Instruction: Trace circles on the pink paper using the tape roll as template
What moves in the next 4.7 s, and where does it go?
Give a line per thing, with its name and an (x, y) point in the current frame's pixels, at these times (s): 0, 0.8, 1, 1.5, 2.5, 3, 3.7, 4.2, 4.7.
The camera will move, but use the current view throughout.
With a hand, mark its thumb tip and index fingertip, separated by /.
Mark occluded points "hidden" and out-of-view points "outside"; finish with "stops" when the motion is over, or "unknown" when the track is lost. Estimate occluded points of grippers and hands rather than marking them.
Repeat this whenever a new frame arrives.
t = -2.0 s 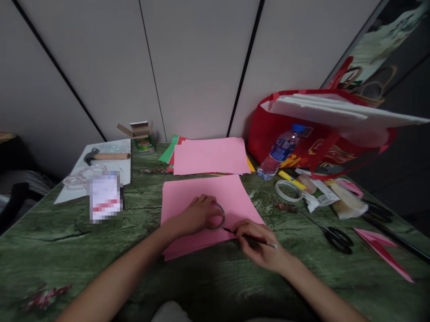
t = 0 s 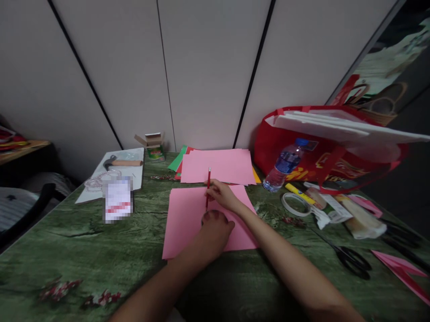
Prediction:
thin tape roll: (214, 223) (217, 224) (217, 225) (216, 224) (184, 228) (185, 228) (185, 230) (185, 230) (182, 229)
red pencil: (208, 189) (222, 190) (226, 189) (227, 191) (228, 192) (229, 192) (229, 193) (229, 192) (199, 187)
left hand: (223, 230)/(227, 229) (221, 233)/(228, 231) (222, 234)/(229, 231) (216, 243)/(213, 238) (180, 246)/(176, 244) (178, 246)/(182, 223) (177, 249)/(173, 241) (175, 251)/(171, 240) (185, 241)/(199, 231)
right hand: (208, 192)/(205, 187) (220, 190)/(220, 189) (224, 190)/(221, 185) (226, 188)/(223, 186) (226, 188)/(225, 186) (226, 189)/(225, 186) (226, 189)/(225, 187) (226, 188)/(226, 186) (195, 187)/(198, 183)

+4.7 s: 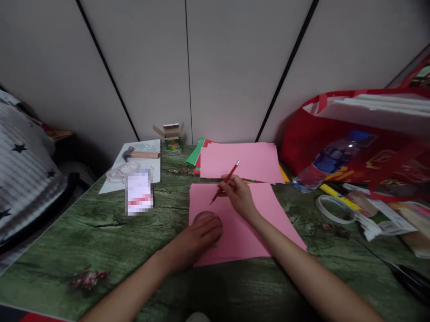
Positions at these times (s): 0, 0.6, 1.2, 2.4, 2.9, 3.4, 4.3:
red pencil: (225, 182) (202, 193) (203, 191) (229, 190) (238, 196) (232, 200) (253, 232)
left hand: (211, 240)/(227, 231) (212, 243)/(231, 238) (212, 243)/(230, 238) (213, 240)/(227, 240) unknown
right hand: (222, 182)/(224, 178) (199, 194)/(197, 188) (201, 194)/(198, 187) (227, 187)/(228, 188) (236, 194)/(233, 197) (228, 199)/(224, 202) (241, 227)/(241, 232)

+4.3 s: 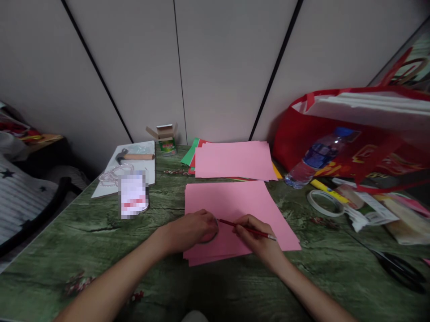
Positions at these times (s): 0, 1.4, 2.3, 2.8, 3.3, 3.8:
red pencil: (247, 229) (233, 291) (238, 268) (252, 267) (214, 279) (204, 276)
left hand: (206, 233)/(209, 245) (200, 233)/(214, 236) (202, 233)/(213, 238) (201, 235)/(216, 235) stops
right hand: (235, 225)/(235, 230) (223, 286)/(215, 280) (229, 267)/(223, 265) (240, 262)/(235, 263) (212, 278)/(203, 273) (201, 272)/(195, 265)

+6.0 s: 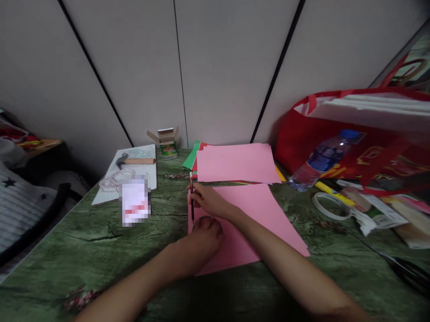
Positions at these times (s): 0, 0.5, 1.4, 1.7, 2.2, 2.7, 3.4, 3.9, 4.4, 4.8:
thin tape roll: (208, 233) (208, 232) (209, 234) (209, 234) (209, 234) (216, 228) (210, 227) (210, 227) (210, 225) (209, 220)
red pencil: (192, 199) (206, 191) (277, 202) (284, 201) (291, 203) (291, 192) (266, 140) (238, 184) (235, 185) (237, 192)
single pink paper sheet: (241, 224) (241, 224) (241, 224) (240, 222) (240, 221) (242, 186) (236, 164) stops
stack of pink paper: (241, 227) (241, 227) (241, 227) (241, 227) (241, 227) (241, 227) (241, 227) (241, 227) (241, 224) (240, 236)
right hand: (192, 195)/(186, 192) (206, 189)/(202, 186) (267, 205)/(264, 200) (271, 205)/(269, 197) (275, 201)/(273, 200) (282, 185)/(277, 182) (261, 145)/(259, 139) (231, 189)/(227, 187) (227, 190)/(223, 187) (228, 199)/(224, 195)

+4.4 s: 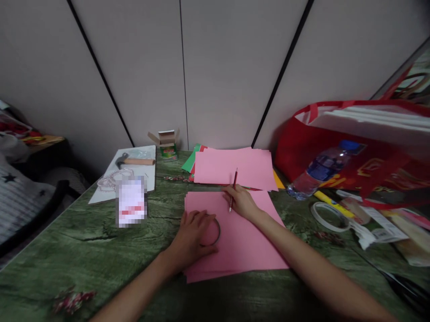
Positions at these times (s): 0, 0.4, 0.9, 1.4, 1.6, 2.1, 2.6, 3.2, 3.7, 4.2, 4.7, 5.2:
thin tape roll: (206, 231) (205, 225) (202, 217) (201, 214) (202, 214) (202, 214) (202, 215) (205, 211) stops
red pencil: (233, 191) (235, 198) (228, 195) (217, 193) (215, 193) (209, 197) (209, 197) (213, 194) (216, 193) (221, 192) (218, 186) (197, 185)
stack of pink paper: (236, 232) (235, 244) stops
left hand: (214, 250)/(216, 217) (211, 241)/(215, 217) (202, 232)/(211, 226) (203, 235)/(214, 229) (201, 234)/(213, 227) (203, 236)/(215, 228) (204, 226)/(205, 210) (207, 229)/(207, 208) (208, 230)/(210, 219) (209, 232)/(213, 220) (203, 234)/(216, 222) (204, 233)/(216, 222)
right hand: (225, 195)/(221, 192) (226, 205)/(222, 200) (219, 195)/(214, 190) (209, 187)/(205, 187) (207, 189)/(204, 189) (202, 194)/(198, 193) (202, 196)/(197, 194) (206, 193)/(202, 191) (210, 193)/(207, 189) (213, 190)/(212, 188) (211, 186)/(208, 188) (192, 186)/(193, 190)

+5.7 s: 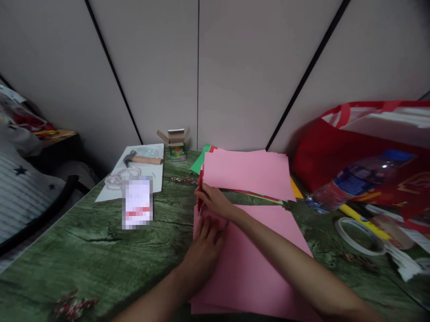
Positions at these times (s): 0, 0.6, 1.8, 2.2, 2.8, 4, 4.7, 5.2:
red pencil: (200, 191) (205, 188) (243, 193) (248, 200) (250, 215) (215, 276) (194, 254) (202, 257)
left hand: (214, 244)/(227, 231) (211, 244)/(225, 231) (215, 240)/(226, 230) (215, 229)/(225, 231) (212, 228)/(225, 225) (210, 222)/(223, 217) (215, 218)/(224, 215) (207, 222)/(224, 214)
right hand: (196, 192)/(197, 197) (201, 188)/(205, 193) (235, 193)/(234, 199) (241, 200)/(237, 205) (241, 213)/(236, 215) (216, 277)/(199, 259) (194, 245)/(191, 235) (201, 257)/(197, 240)

